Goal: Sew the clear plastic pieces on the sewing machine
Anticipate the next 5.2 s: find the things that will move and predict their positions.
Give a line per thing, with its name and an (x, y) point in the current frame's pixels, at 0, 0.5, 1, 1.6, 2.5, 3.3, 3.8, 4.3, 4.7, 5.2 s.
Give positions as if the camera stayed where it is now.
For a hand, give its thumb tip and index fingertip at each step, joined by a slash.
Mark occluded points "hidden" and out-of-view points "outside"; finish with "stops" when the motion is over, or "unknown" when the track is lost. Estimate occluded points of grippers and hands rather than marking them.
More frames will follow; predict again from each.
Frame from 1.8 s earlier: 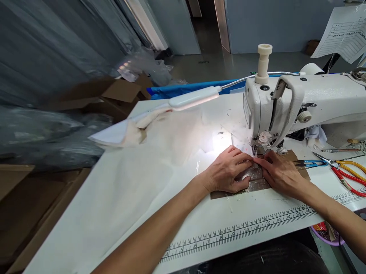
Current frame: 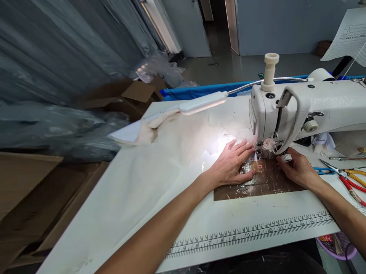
clear plastic piece: (249, 158) (245, 147) (246, 134) (244, 146) (242, 170) (245, 168) (248, 175) (247, 176) (244, 175) (244, 176)
blue thread snips: (323, 170) (323, 170) (323, 170) (323, 170) (323, 170) (323, 170) (308, 171) (276, 171) (260, 161) (258, 158)
left hand: (254, 169)/(254, 156) (246, 154)/(244, 150) (241, 123)/(239, 129) unknown
right hand: (277, 158)/(274, 155) (277, 159)/(275, 159) (275, 158)/(275, 165) (276, 160)/(273, 164) (278, 163)/(268, 164) (298, 166)/(286, 164) (321, 176)/(308, 169) (275, 170)/(274, 173) (261, 158)/(262, 166) (258, 158)/(261, 163)

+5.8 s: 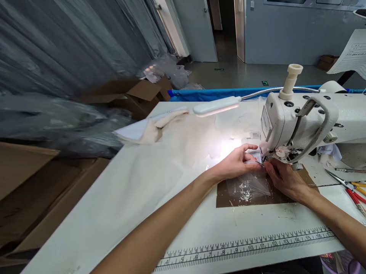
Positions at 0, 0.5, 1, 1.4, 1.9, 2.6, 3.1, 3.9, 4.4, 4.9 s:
clear plastic piece: (249, 183) (250, 184) (243, 180) (246, 177) (248, 178) (247, 179) (249, 180) (242, 173) (238, 181) (238, 181)
blue thread snips: (263, 164) (261, 164) (270, 165) (271, 167) (267, 165) (261, 165) (265, 164) (307, 166) (301, 170) (297, 172)
left hand: (263, 168)/(260, 150) (264, 169)/(259, 149) (255, 172)/(254, 149) (258, 167)/(253, 151) (260, 167)/(257, 154) (258, 168)/(256, 154) (257, 172)/(255, 150) (244, 165)/(245, 145) (248, 140)/(245, 140) unknown
right hand: (265, 163)/(266, 171) (263, 163)/(267, 171) (267, 162)/(267, 171) (260, 167)/(256, 162) (265, 161)/(262, 173) (262, 164)/(262, 171) (266, 159)/(264, 173) (301, 164)/(297, 178) (297, 169)/(291, 177) (296, 170)/(290, 177)

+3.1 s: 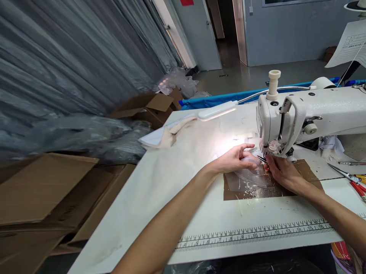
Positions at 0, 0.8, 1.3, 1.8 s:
clear plastic piece: (252, 175) (245, 169) (242, 176) (242, 176)
blue thread snips: (262, 159) (296, 161) (292, 165) (292, 165)
left hand: (257, 167)/(257, 147) (246, 162)/(247, 143) (249, 139)/(247, 139) unknown
right hand: (266, 155)/(265, 168) (298, 157)/(297, 172) (294, 163)/(291, 172) (293, 164)/(291, 172)

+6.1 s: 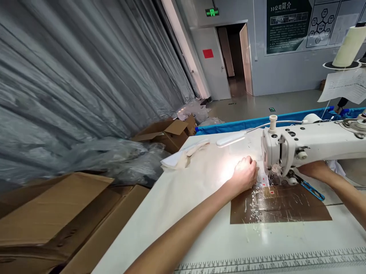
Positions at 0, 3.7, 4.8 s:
clear plastic piece: (254, 198) (256, 207) (259, 220)
left hand: (257, 171)/(255, 172) (244, 188)/(246, 187) (268, 198)/(268, 197)

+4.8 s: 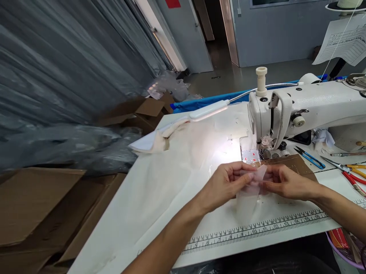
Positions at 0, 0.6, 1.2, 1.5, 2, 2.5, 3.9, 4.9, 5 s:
clear plastic piece: (249, 194) (259, 179) (261, 178) (260, 177) (263, 178) (262, 174) (263, 177) (261, 179) (261, 179)
left hand: (258, 175)/(257, 173) (257, 180)/(262, 166) (261, 178)/(263, 164) (260, 178)/(261, 163) (260, 177)/(261, 177) (260, 175)/(262, 178) (259, 176)/(262, 178) (258, 171)/(261, 166) (258, 172)/(261, 166)
right hand: (255, 188)/(251, 185) (266, 161)/(263, 163) (266, 164)/(264, 164) (267, 169)/(266, 169) (271, 166)/(265, 165) (268, 170)/(259, 165) (274, 172)/(261, 169) (273, 180)/(261, 179) (273, 180)/(261, 179)

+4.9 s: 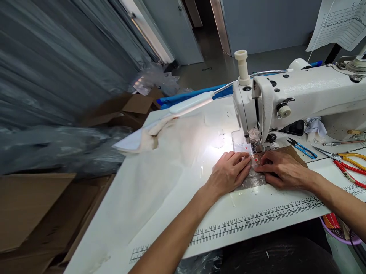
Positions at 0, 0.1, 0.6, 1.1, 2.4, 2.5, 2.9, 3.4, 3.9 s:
clear plastic piece: (253, 172) (253, 172) (251, 163) (251, 165) (253, 167) (254, 167) (256, 168) stops
left hand: (250, 165)/(253, 159) (250, 166)/(253, 159) (251, 160)/(252, 150) (249, 159)/(250, 150) (249, 162)/(250, 163) (250, 166)/(252, 167) (251, 168)/(254, 169) stops
right hand: (265, 172)/(254, 172) (265, 173)/(254, 172) (263, 165)/(255, 162) stops

